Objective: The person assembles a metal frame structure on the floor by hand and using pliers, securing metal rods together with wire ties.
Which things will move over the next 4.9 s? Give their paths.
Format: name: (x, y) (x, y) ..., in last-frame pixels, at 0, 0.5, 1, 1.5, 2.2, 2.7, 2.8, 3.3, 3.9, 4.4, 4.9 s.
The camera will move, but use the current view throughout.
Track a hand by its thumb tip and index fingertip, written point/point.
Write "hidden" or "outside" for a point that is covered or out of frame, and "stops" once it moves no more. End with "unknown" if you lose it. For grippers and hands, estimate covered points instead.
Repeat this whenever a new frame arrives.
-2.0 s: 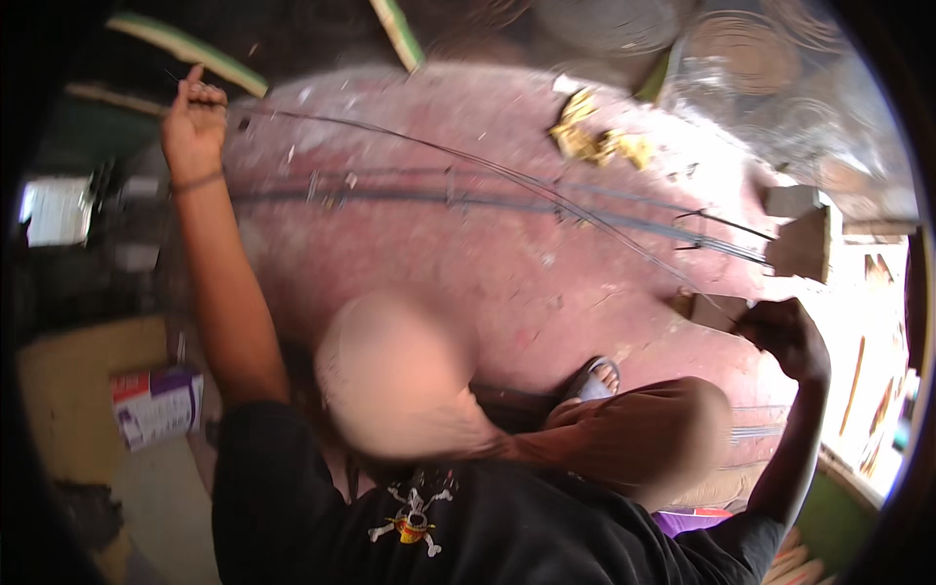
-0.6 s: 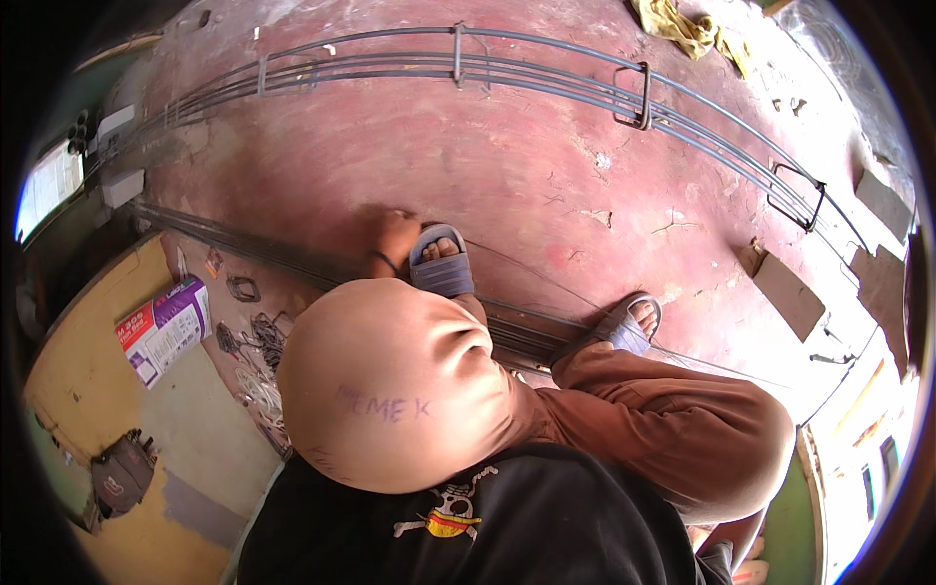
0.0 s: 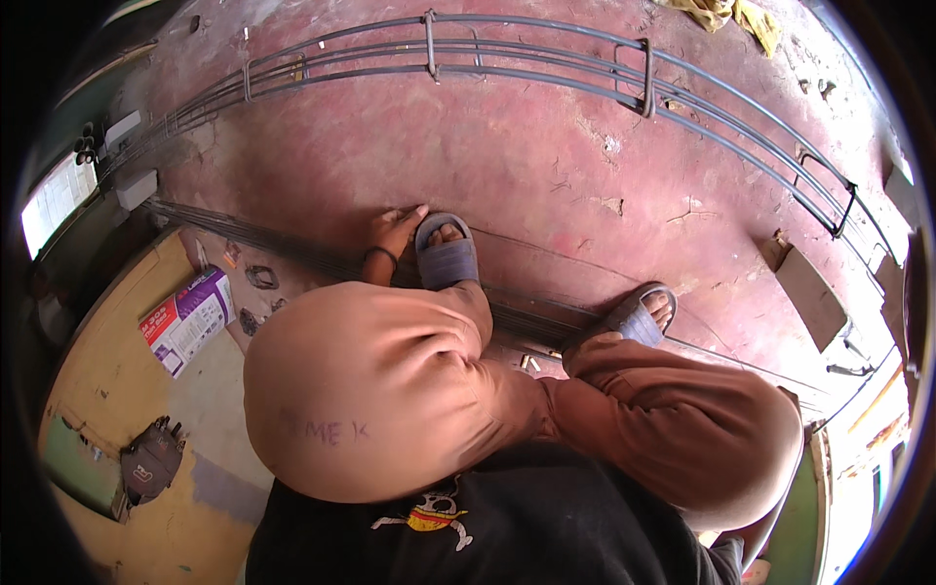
long thin tie wire: (588, 265) (620, 269) (620, 285) (525, 448) (622, 397) (648, 363) (662, 369) (622, 354) (538, 394) (510, 458) (624, 517)
left hand: (422, 211)/(419, 220) (432, 195)/(421, 203) (370, 156)/(363, 170) (512, 384)/(503, 390) (579, 364)/(568, 340) (551, 333)/(556, 328) (552, 309)/(558, 301) (570, 286)/(592, 294) (519, 308)/(532, 310) (572, 346)/(580, 356) (580, 412)/(595, 424)
right hand: (725, 375)/(722, 375) (769, 383)/(767, 383) (780, 427)/(780, 424) outside (782, 519)/(762, 507) (838, 461)/(842, 444) (820, 440)/(815, 444) (855, 438)/(857, 417) outside outside outside/(721, 580)

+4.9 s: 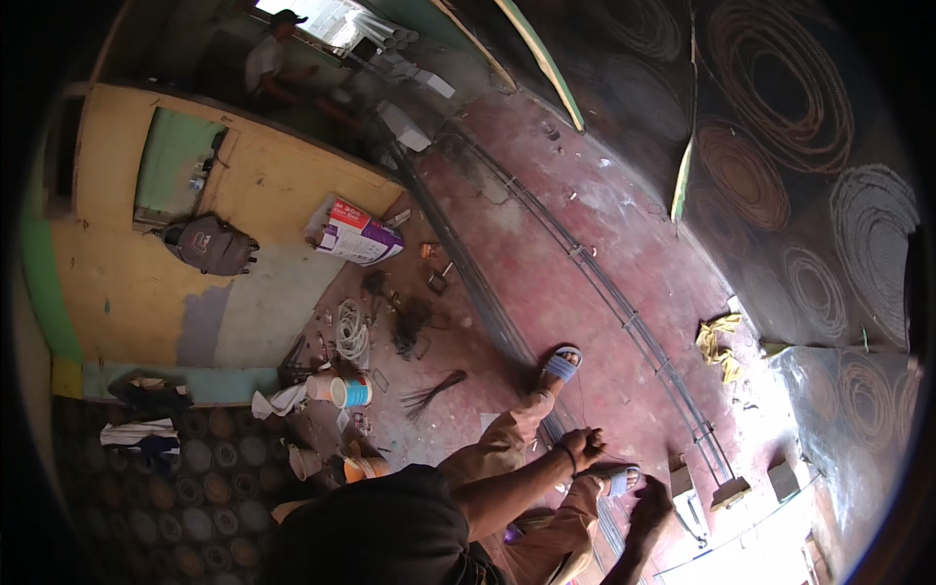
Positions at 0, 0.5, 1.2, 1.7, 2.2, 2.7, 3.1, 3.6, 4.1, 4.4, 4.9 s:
long thin tie wire: (608, 456) (654, 450) (624, 423) (649, 470) (622, 436) (610, 432) (616, 423) (614, 434) (578, 417) (570, 414) (610, 407)
left hand: (609, 427)/(613, 430) (628, 415)/(632, 414) (624, 428)/(630, 432) (632, 447)/(638, 457) (624, 405)/(630, 410) (619, 400)/(621, 402) (625, 389)/(631, 397) (619, 402)/(620, 406) (607, 388)/(613, 390) (604, 375)/(609, 377) (627, 420)/(637, 426)
right hand: (633, 497)/(627, 501) (669, 492)/(663, 486) (660, 458)/(651, 462) (664, 489)/(656, 492) (580, 547)/(576, 544) (582, 537)/(573, 536) (586, 553)/(576, 552) (642, 530)/(640, 520) (653, 525)/(651, 517) (567, 558)/(565, 554) (609, 531)/(601, 528)

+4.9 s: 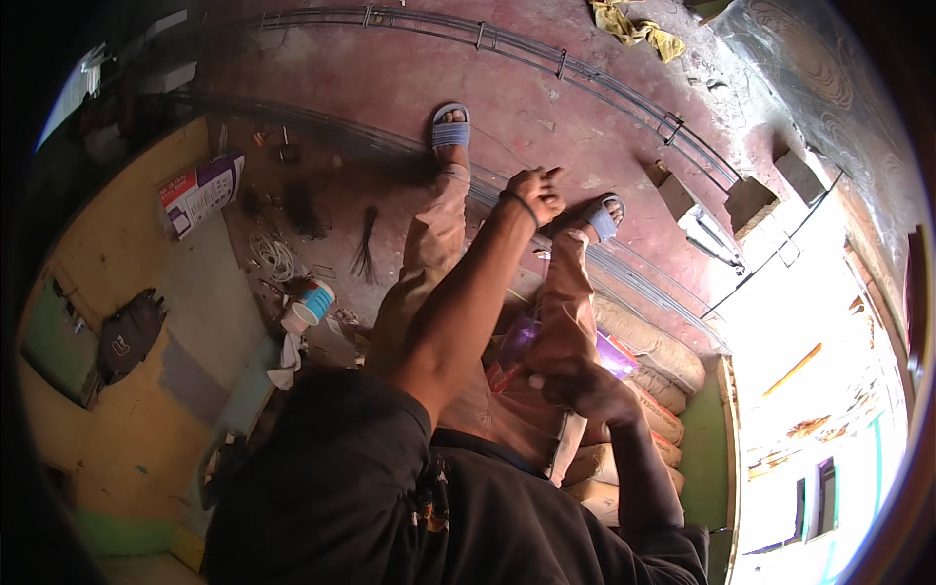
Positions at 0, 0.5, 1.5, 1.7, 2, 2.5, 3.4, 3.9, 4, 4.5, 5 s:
long thin tie wire: (515, 161) (512, 192) (504, 143) (533, 235) (525, 243) (551, 243) (551, 243) hidden hidden hidden hidden
left hand: (539, 166)/(555, 167) (538, 209)/(553, 212) (495, 153)/(517, 163) (500, 203)/(519, 215) (481, 195)/(499, 215) (297, 231)/(310, 229) (298, 275)/(304, 276) (275, 186)/(284, 184) (278, 172)/(288, 170) (265, 163)/(276, 156) (253, 156)/(264, 146)
right hand: (596, 336)/(584, 335) (608, 337)/(590, 334) (463, 314)/(455, 315) (434, 289)/(390, 290) (543, 343)/(539, 340) (583, 384)/(579, 383) (488, 276)/(518, 265) (297, 167)/(301, 167) (303, 155)/(306, 151) (304, 148)/(305, 135) (295, 145)/(292, 141)

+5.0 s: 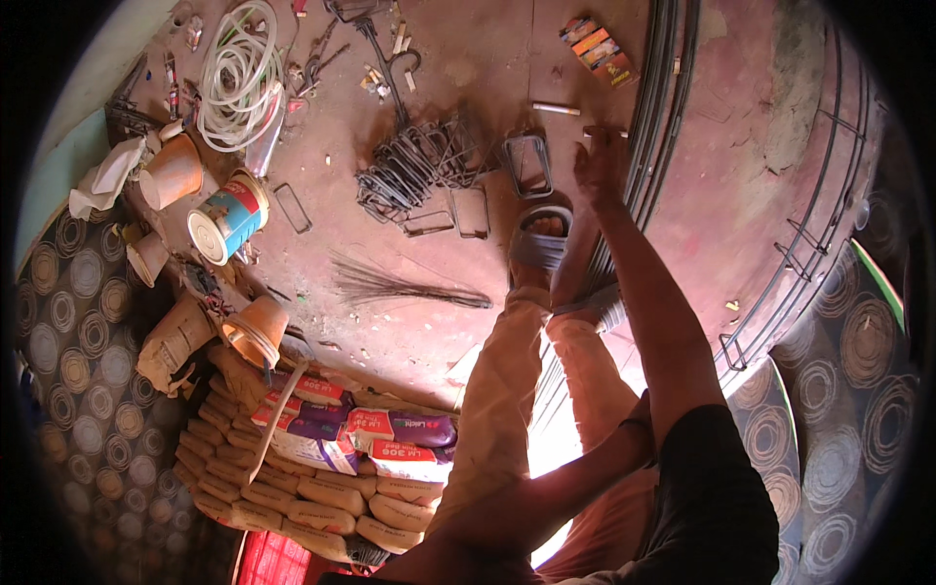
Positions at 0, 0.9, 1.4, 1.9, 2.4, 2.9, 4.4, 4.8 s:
white cigarette: (607, 133) hidden hidden (615, 53) (626, 49) hidden hidden hidden
left hand: (690, 428)/(690, 408) (701, 428)/(704, 404) (709, 417)/(709, 394) (715, 412)/(713, 388) (716, 412)/(713, 390) (710, 407)/(706, 386) unknown
right hand: (580, 144)/(588, 132) (589, 80)/(598, 67) (626, 50)/(637, 42) (613, 65)/(634, 51) (612, 53)/(634, 48) (615, 70)/(645, 57) unknown

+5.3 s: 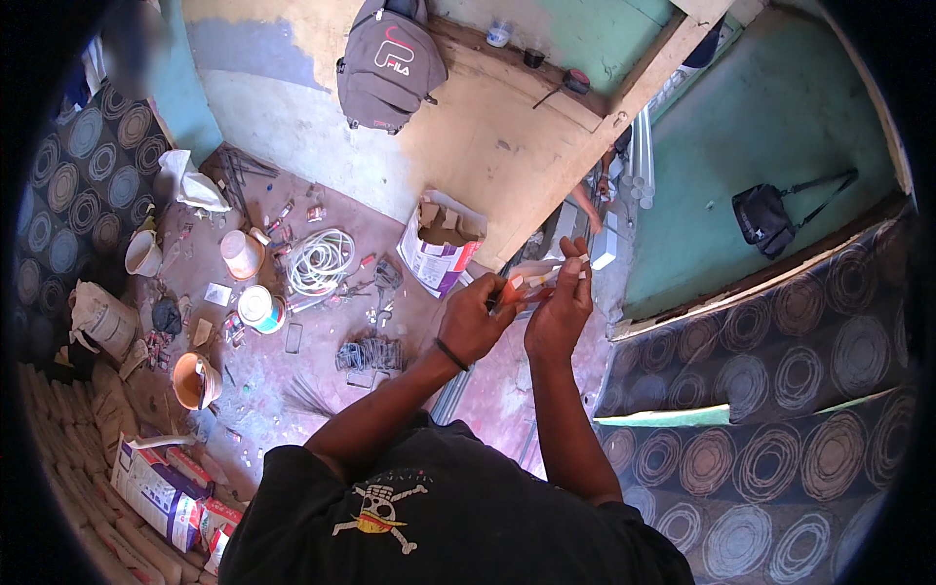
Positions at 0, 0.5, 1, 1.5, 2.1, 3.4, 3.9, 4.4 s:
orange cigarette pack: (526, 285) (505, 266) (479, 242) (452, 231) (452, 237) (442, 255) (434, 256) (459, 263)
white cigarette: (567, 266) (539, 237) (510, 223) (503, 209) (497, 226) (476, 230) (445, 258) hidden
white cigarette: (556, 284) (532, 256) (505, 241) (495, 223) (497, 232) (445, 263) (439, 268) hidden
left hand: (521, 306)/(506, 291) (506, 285)/(492, 274) (487, 262)/(476, 251) (436, 245)/(435, 207) (438, 258)/(434, 218) (435, 281)/(413, 256) (431, 285)/(405, 256) (449, 285)/(428, 255)
right hand: (579, 262)/(568, 244) (546, 230)/(534, 219) (511, 223)/(522, 211) (495, 206)/(495, 199) (485, 233)/(488, 225) (465, 228)/(466, 211) (417, 253)/(438, 207) (470, 281)/(475, 244)

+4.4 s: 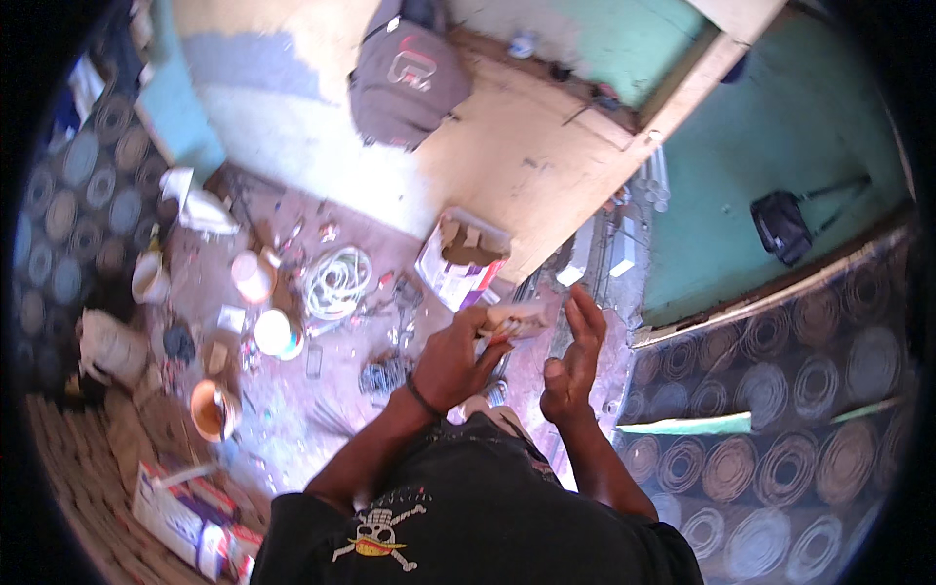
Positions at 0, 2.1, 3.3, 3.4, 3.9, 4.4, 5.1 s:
long thin tie wire: hidden hidden outside outside (446, 542) (449, 584) outside
left hand: (508, 346)/(485, 316) (504, 339)/(509, 331) (435, 543)/(440, 531) (439, 568)/(453, 557) (459, 572)/(476, 561) (465, 571)/(479, 561) (523, 572)/(532, 573)
right hand: (544, 357)/(539, 307) (446, 531)/(444, 530) outside outside (423, 581)/outside outside outside

